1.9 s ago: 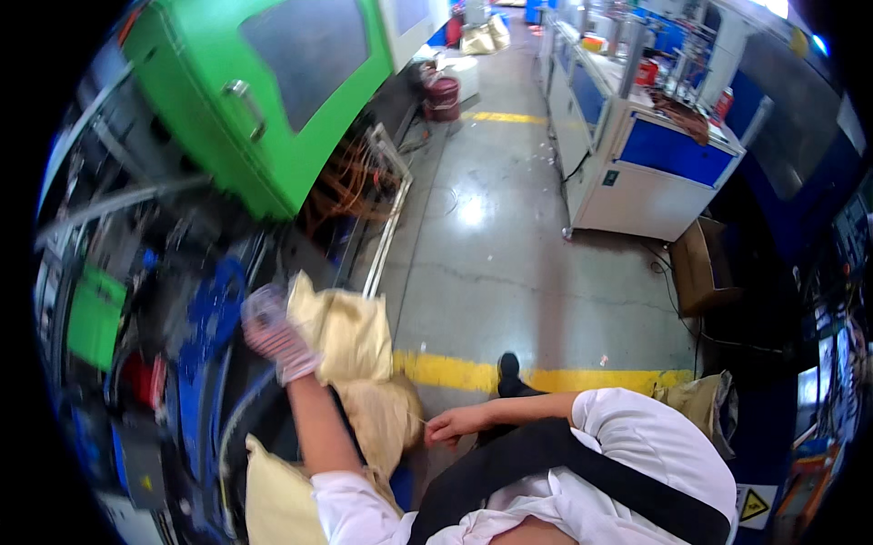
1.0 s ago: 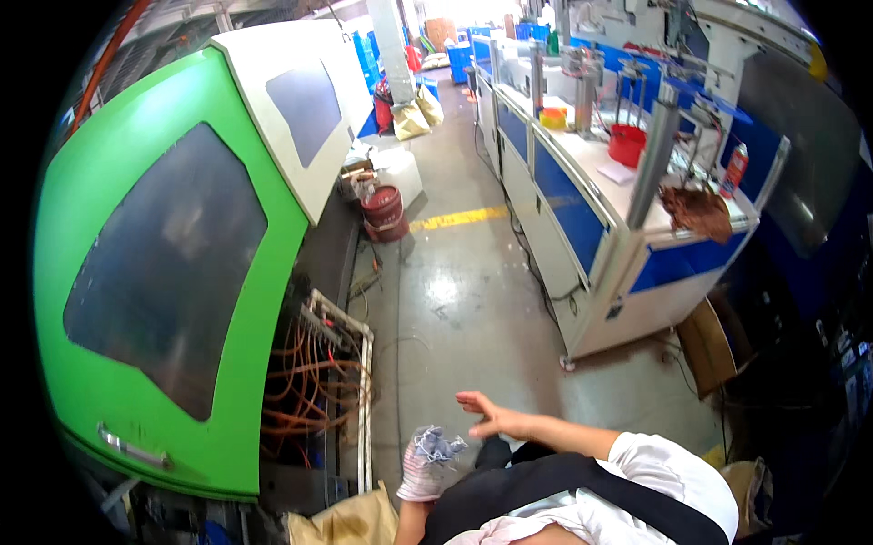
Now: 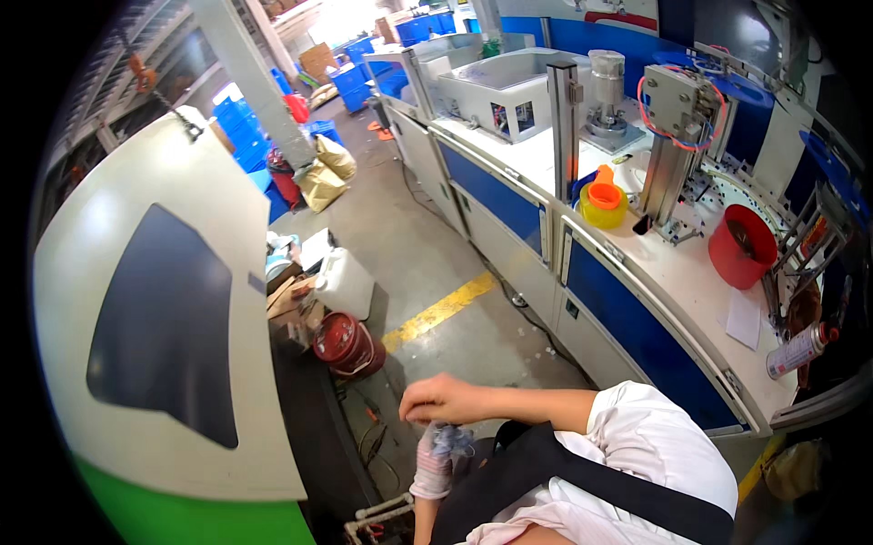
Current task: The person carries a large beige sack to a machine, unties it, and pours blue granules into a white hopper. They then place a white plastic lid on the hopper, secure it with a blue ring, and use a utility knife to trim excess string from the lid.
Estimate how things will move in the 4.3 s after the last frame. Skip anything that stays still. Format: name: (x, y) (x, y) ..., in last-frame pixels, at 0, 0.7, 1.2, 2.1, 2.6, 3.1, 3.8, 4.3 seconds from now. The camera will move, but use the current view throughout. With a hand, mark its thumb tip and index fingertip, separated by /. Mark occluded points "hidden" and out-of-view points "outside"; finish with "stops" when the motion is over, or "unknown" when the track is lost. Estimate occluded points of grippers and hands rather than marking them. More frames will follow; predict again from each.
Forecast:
white square sheet: hidden hidden hidden hidden (613, 52) (613, 52) (674, 86) (500, 30)
crumpled clear tape strip: (607, 63) (607, 63) (607, 63) (648, 86) (606, 61) (609, 87) (617, 111) (617, 111)
left hand: (451, 429)/(456, 420) (422, 178)/(426, 190) (475, 131)/(475, 134) (474, 132)/(475, 135) (475, 129)/(474, 132) (478, 127)/(477, 131) (477, 120)/(474, 126) (465, 95)/(480, 103)
right hand: (412, 420)/(410, 418) (491, 197)/(489, 200) (592, 34)/(599, 32) (658, 89)/(664, 89) (604, 62)/(602, 57) (587, 86)/(590, 87) (672, 86)/(675, 87) (514, 42)/(511, 32)

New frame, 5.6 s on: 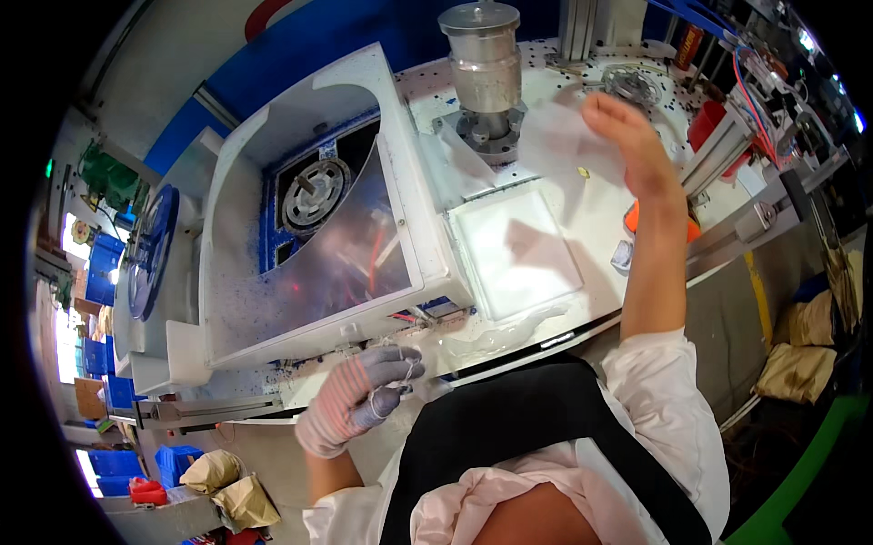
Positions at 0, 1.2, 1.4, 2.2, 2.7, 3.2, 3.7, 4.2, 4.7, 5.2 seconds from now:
white square sheet: (562, 139) (486, 19) (495, 12) (497, 27) (484, 15) outside (475, 18) (474, 28) stops
white zip tie: (622, 130) (622, 130) (622, 130) (622, 130) (618, 135) (639, 100) (584, 48) (548, 44) (541, 53) (546, 54)
left hand: (401, 401)/(417, 370) (451, 42)/(459, 28) (445, 36)/(460, 26) (469, 21)/(475, 14) (424, 26)/(434, 22) (447, 36)/(450, 30) (407, 49)/(410, 61) (415, 41)/(418, 55) (408, 50)/(413, 61) (413, 48)/(413, 57)
right hand: (586, 111)/(584, 121) (535, 2)/(529, 14) outside/(554, 1) (573, 8)/outside (620, 145)/(634, 150) (619, 73)/(602, 83) (586, 39)/(576, 42) (526, 25)/(535, 35) (520, 30)/(523, 32) (528, 37)/(531, 38)

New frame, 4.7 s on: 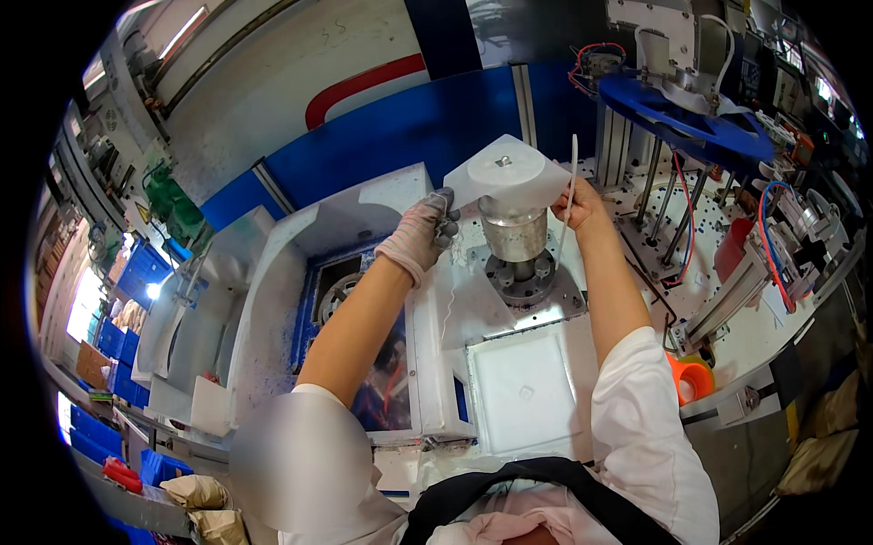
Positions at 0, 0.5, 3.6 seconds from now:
white square sheet: (506, 173) (508, 173) (517, 208)

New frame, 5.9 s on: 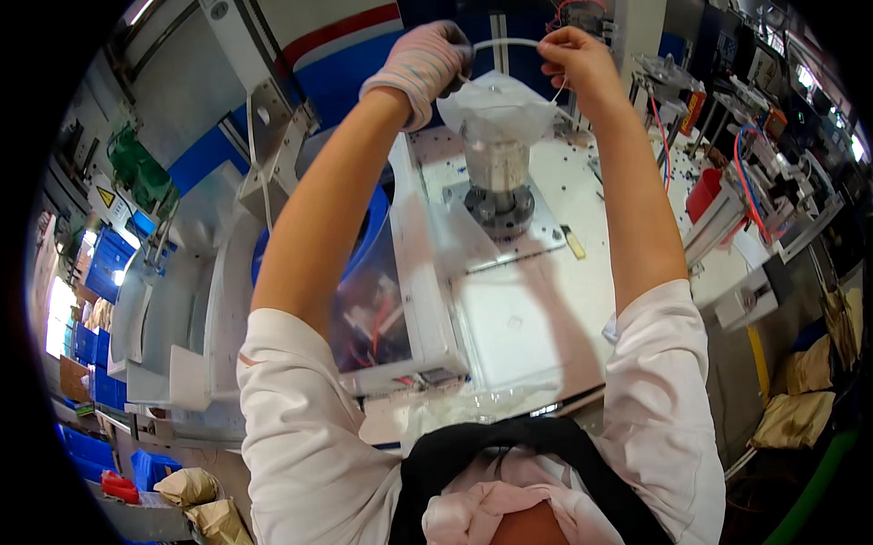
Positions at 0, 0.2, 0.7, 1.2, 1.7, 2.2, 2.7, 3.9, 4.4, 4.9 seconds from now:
white zip tie: (507, 42) (503, 58) (496, 72) (498, 73) (498, 75) (501, 75) hidden (533, 112) (559, 118) (559, 118)
left hand: (469, 53)/(468, 51) (462, 76)/(458, 72) (462, 87)/(458, 85) (462, 94)/(469, 87) (464, 92)/(471, 83) (476, 106)/(483, 87) (483, 98)/(481, 82) (446, 153)/(463, 127) (447, 85)/(452, 95) (475, 111)/(479, 124)
right hand: (540, 47)/(543, 47) (527, 69)/(526, 66) (523, 79)/(517, 76) (522, 78)/(515, 77) (519, 84)/(518, 81) (517, 106)/(512, 85) (514, 128)/(506, 91) (545, 82)/(531, 95) (554, 99)/(545, 109) (509, 125)/(504, 133)

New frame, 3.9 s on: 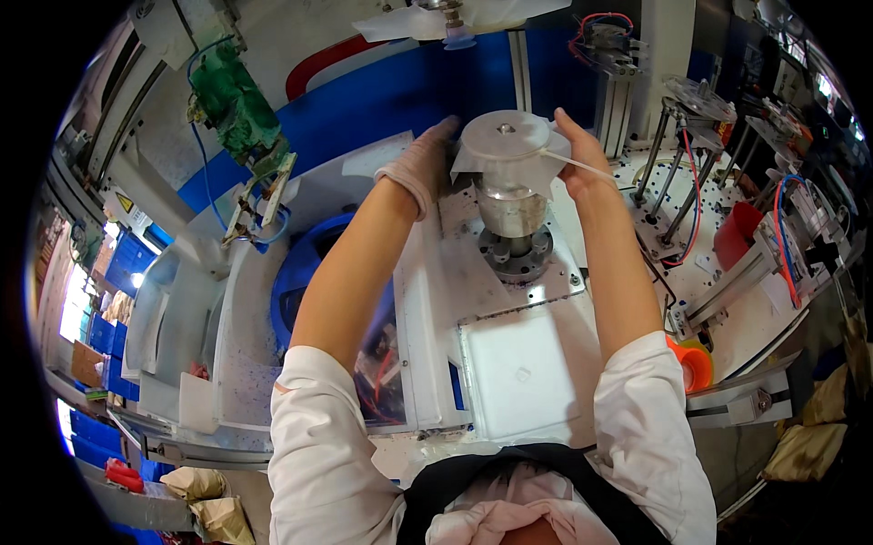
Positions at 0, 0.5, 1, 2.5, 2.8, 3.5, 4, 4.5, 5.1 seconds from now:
white zip tie: (548, 154) (577, 164) stops
orange and blue tape dispenser: (692, 365) (692, 365) (692, 365) (602, 354) (593, 344) (562, 396) (564, 399) (600, 332) (647, 341)
smooth clear tape strip: hidden hidden hidden hidden hidden hidden hidden (536, 419) (531, 294)
left hand: (458, 189)/(477, 159) (459, 116)/(465, 125) (484, 152)/(490, 165) (485, 484)/(503, 442) (490, 469)/(512, 423) (544, 320)/(544, 330) (511, 278)/(504, 264) (417, 379)/(419, 359) (496, 212)/(497, 186)
right hand: (565, 113)/(551, 126) (575, 132)/(565, 142) (523, 167)/(518, 175) (608, 360)/(618, 325) (611, 361)/(622, 330) (610, 419)/(583, 382) (555, 448)/(564, 378) (585, 363)/(623, 331) (720, 374)/(657, 276)

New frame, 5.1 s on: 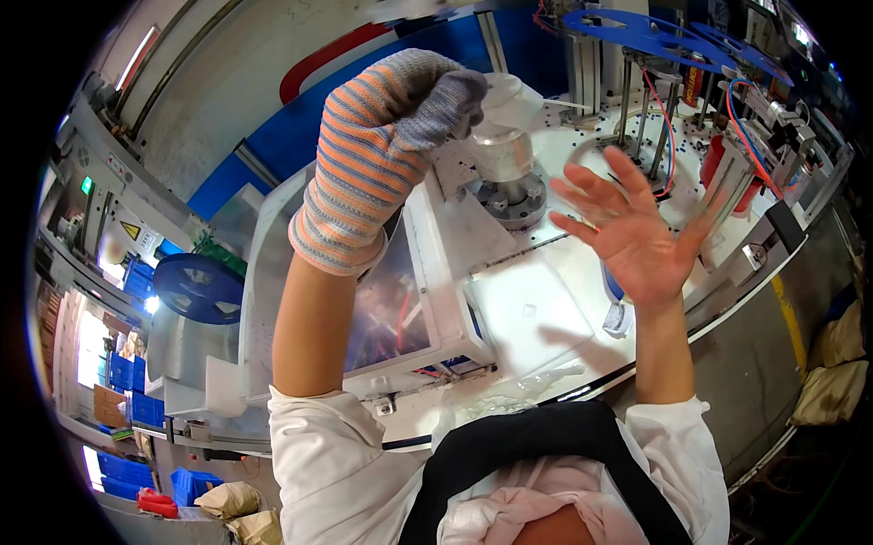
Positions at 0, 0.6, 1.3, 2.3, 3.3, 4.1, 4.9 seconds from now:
smooth clear tape strip: (511, 161) (514, 156) (482, 156) (508, 149) (554, 151) (530, 121) (494, 136)
left hand: (470, 90)/(470, 86) (405, 102)/(410, 110) (441, 111)/(441, 116) (448, 116)/(446, 115) (526, 123)/(526, 106) (522, 119)/(529, 104) (455, 39)/(502, 66)
right hand: (704, 224)/(618, 148) (627, 174)/(616, 168) (552, 165)/(536, 154) (593, 163)/(583, 155) (587, 160)/(578, 156) (552, 88)/(543, 93) (518, 90)/(514, 94)

